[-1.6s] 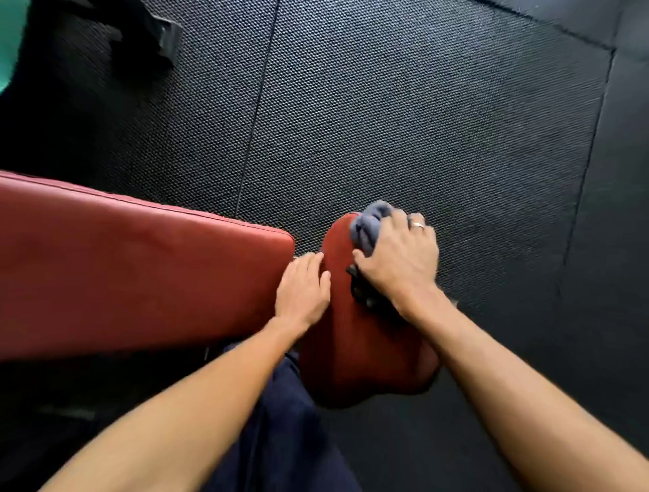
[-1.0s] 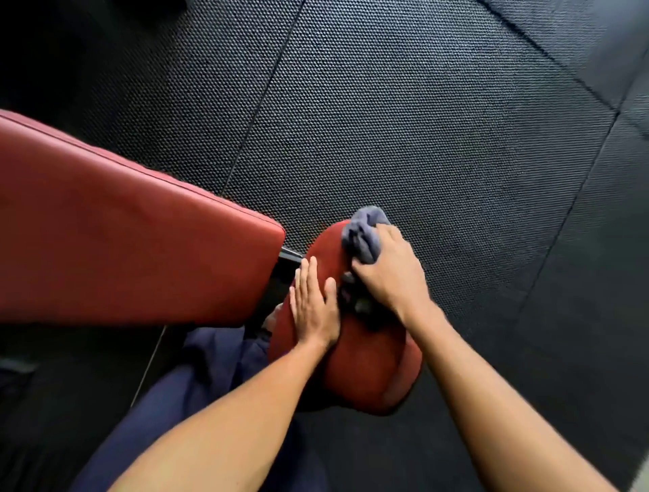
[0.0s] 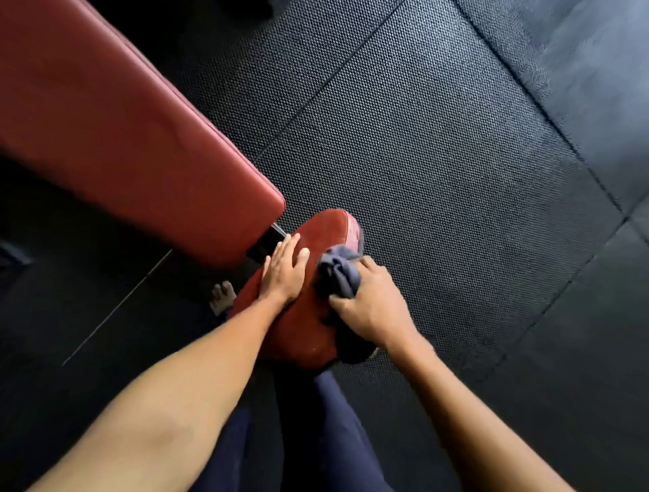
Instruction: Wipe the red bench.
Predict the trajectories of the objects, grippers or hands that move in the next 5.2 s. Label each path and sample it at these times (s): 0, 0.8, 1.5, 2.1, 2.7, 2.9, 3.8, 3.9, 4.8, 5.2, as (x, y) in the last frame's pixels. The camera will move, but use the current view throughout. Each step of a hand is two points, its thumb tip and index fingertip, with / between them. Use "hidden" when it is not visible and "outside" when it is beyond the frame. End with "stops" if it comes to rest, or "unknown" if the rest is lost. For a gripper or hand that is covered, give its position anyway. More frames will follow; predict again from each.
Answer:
dark grey towel: (342, 289) (324, 323) (297, 275) (311, 260) (318, 291) (310, 262) (301, 343) (295, 342) (266, 283) (286, 275)
left hand: (302, 252)/(295, 237) (282, 288)/(278, 272) (278, 286)/(269, 270) (279, 285)/(271, 269) (277, 286)/(272, 270) (278, 286)/(270, 269) (244, 321)/(231, 308) (234, 330)/(225, 321) (215, 346)/(205, 344) (213, 341)/(201, 338)
right hand: (329, 293)/(340, 270) (303, 342)/(323, 293) (286, 279)/(288, 248) (302, 270)/(301, 238) (312, 298)/(309, 269) (296, 264)/(302, 237) (318, 378)/(289, 324) (309, 370)/(283, 320) (256, 299)/(257, 268) (281, 273)/(277, 254)

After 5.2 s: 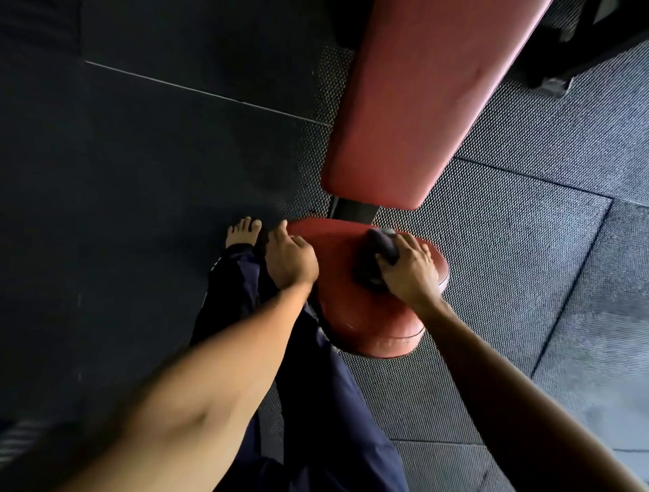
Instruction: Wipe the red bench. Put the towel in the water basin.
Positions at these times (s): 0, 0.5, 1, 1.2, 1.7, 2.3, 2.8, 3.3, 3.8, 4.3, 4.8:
dark grey towel: (376, 257) (322, 226) (317, 229) (339, 255) (327, 271) (307, 269) (265, 220) (295, 253) (358, 315) outside outside
left hand: (285, 231)/(273, 215) (295, 240)/(287, 227) (280, 227)/(280, 233) (294, 238)/(285, 223) (289, 235)/(280, 219) (283, 231)/(280, 226) (244, 234)/(244, 232) (248, 235)/(260, 235) (305, 246)/(319, 231) outside outside
right hand: (378, 252)/(386, 236) (321, 221)/(327, 209) (314, 226)/(321, 212) (342, 262)/(344, 237) (329, 275)/(336, 247) (302, 310)/(317, 254) (261, 232)/(280, 206) (287, 278)/(321, 248) (350, 348)/(394, 297) outside outside

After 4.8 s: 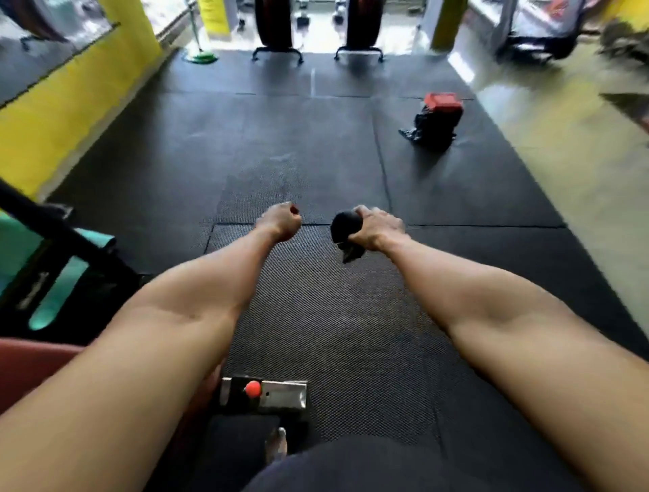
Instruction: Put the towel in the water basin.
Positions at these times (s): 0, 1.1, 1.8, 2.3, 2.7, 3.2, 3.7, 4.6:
dark grey towel: (347, 232) (648, 249) outside outside outside outside outside outside
left hand: (300, 217)/(301, 218) (558, 182)/(566, 173) outside outside outside outside outside outside
right hand: (352, 238)/(359, 217) outside outside outside outside outside outside outside

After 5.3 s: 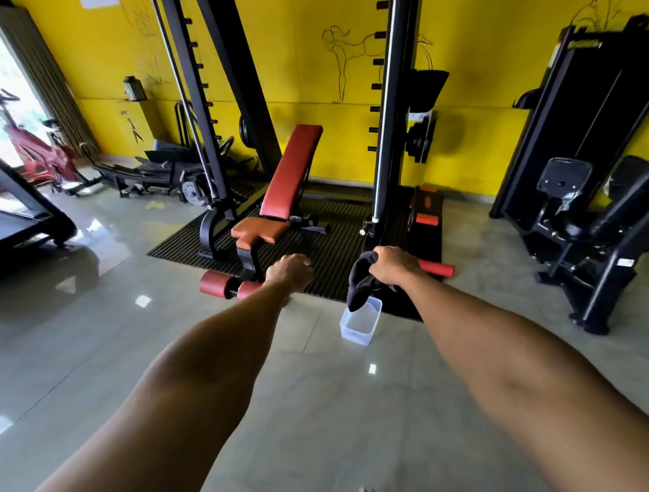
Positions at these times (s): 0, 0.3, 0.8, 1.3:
dark grey towel: (362, 278) (358, 250) (361, 236) (363, 239)
left hand: (308, 270)/(315, 266) (318, 243)/(322, 240) (332, 234)/(335, 236) (341, 229)/(343, 233)
right hand: (376, 265)/(378, 263) (369, 240)/(370, 238) (370, 231)/(369, 229) (373, 233)/(374, 234)

